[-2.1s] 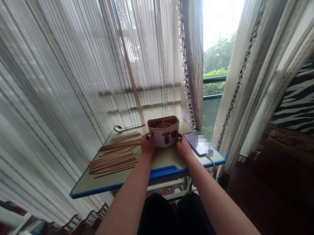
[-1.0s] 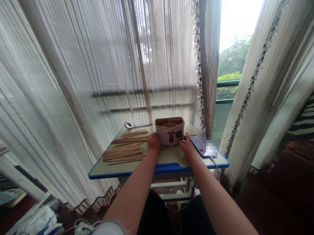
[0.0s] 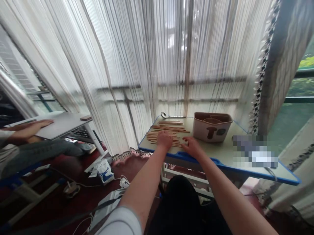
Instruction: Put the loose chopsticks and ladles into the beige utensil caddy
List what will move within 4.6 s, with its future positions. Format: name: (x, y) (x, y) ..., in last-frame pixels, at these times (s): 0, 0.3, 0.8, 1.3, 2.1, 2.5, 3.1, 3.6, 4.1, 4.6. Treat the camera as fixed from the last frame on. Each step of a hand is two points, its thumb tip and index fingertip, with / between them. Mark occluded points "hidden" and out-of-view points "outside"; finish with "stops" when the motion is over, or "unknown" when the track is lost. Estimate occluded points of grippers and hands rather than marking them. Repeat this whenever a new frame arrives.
wooden chopstick: hidden hidden (188, 135) (191, 133) (216, 95) (204, 105) (205, 115) (207, 117) (210, 115) (211, 116)
left hand: (171, 136)/(170, 133) (174, 136)/(171, 135) (177, 138)/(175, 136) (177, 135)/(177, 136) (200, 126)/(190, 116) (202, 128)/(197, 119) (201, 127)/(197, 121) (201, 127)/(197, 121) (200, 127)/(195, 120) (200, 127)/(194, 119)
right hand: (184, 143)/(183, 139) (184, 144)/(184, 145) (201, 134)/(200, 136) (207, 133)/(201, 134) (222, 86)/(221, 90) (206, 97)/(206, 100) (207, 107)/(207, 108) (210, 110)/(209, 109) (214, 112)/(209, 110) (217, 113)/(210, 111)

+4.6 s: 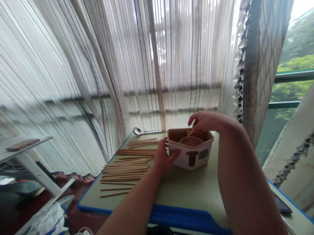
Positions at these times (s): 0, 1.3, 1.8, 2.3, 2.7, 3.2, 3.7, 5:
wooden chopstick: (190, 133) (187, 127) (168, 129) stops
wooden chopstick: hidden hidden hidden hidden hidden (140, 174) (147, 163) (205, 139)
left hand: (179, 151)/(170, 138) (176, 149)/(167, 137) (177, 149)/(166, 136) (148, 135)/(149, 131) (131, 167)/(133, 162) (135, 171)/(136, 167) (137, 169)/(138, 167) (160, 165)/(157, 153)
right hand: (197, 130)/(189, 127) (187, 116)/(188, 116) (171, 122)/(164, 110) (175, 125)/(171, 122) (145, 163)/(147, 163) (152, 171)/(152, 171) (159, 155)/(160, 158) (230, 142)/(233, 132)

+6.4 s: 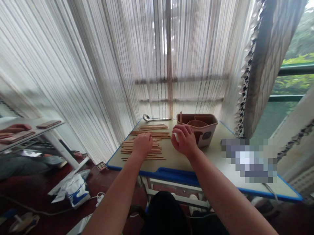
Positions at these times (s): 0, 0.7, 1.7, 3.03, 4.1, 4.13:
wooden chopstick: hidden (154, 147) (161, 136) hidden (181, 118) (181, 118)
left hand: (151, 136)/(152, 137) (150, 144)/(153, 142) (153, 141)/(154, 142) (174, 135)/(173, 123) (182, 135)/(179, 125) (182, 135)/(179, 125)
right hand: (173, 135)/(171, 132) (161, 146)/(161, 148) (169, 130)/(170, 133) unknown

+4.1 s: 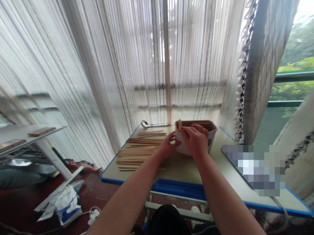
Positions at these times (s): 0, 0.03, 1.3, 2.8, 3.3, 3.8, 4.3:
wooden chopstick: hidden hidden hidden (169, 139) (173, 135) (223, 130) (186, 116)
left hand: (181, 143)/(178, 132) (181, 143)/(178, 132) (149, 144)/(150, 137) (156, 147)/(154, 152) (162, 150)/(161, 150) (177, 140)/(173, 131) (180, 146)/(173, 130)
right hand: (182, 130)/(182, 129) (182, 130)/(181, 128) (164, 152)/(164, 154) (184, 133)/(182, 131) (177, 132)/(176, 132) (227, 130)/(221, 131) (206, 130)/(205, 126)

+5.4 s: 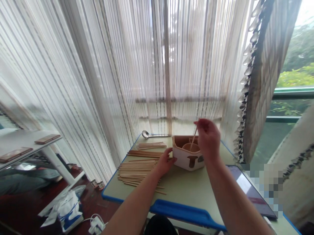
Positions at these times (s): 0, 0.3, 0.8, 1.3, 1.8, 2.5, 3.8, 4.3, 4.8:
wooden chopstick: (194, 137) (188, 132) (179, 142) (176, 144) (182, 141) (183, 145) hidden hidden hidden
left hand: (175, 159)/(173, 149) (176, 159)/(173, 149) (176, 159)/(174, 150) (175, 159)/(174, 151) (176, 159)/(174, 151) (176, 159)/(173, 148) (157, 169)/(161, 168) (162, 169)/(162, 160) (162, 165)/(163, 163)
right hand: (198, 122)/(198, 121) (201, 118)/(202, 116) (182, 138)/(178, 135) (174, 147)/(175, 141) (180, 142)/(179, 144) (196, 161)/(205, 152) (177, 179)/(177, 179) (178, 177)/(178, 177) (178, 176)/(178, 176)

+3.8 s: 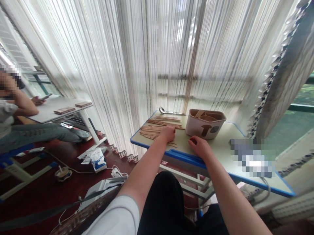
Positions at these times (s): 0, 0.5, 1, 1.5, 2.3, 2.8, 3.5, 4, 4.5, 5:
wooden chopstick: hidden hidden (173, 128) (180, 131) (182, 130) (184, 131) (190, 132) (197, 131) (224, 107) (214, 100)
left hand: (173, 133)/(176, 134) (177, 134)/(177, 128) (177, 131)/(178, 131) (183, 131)/(184, 131) (185, 132)/(186, 132) (186, 133)/(187, 133) (187, 133)/(189, 132) (185, 132)/(187, 131) (193, 128)/(188, 112) (193, 129)/(192, 121)
right hand: (189, 141)/(189, 142) (190, 140)/(190, 141) (190, 140)/(190, 140) (191, 138)/(190, 141) (193, 138)/(191, 139) (192, 138)/(191, 136) (199, 133)/(198, 136) (207, 130)/(206, 128) (233, 96)/(229, 105) (215, 94)/(216, 100)

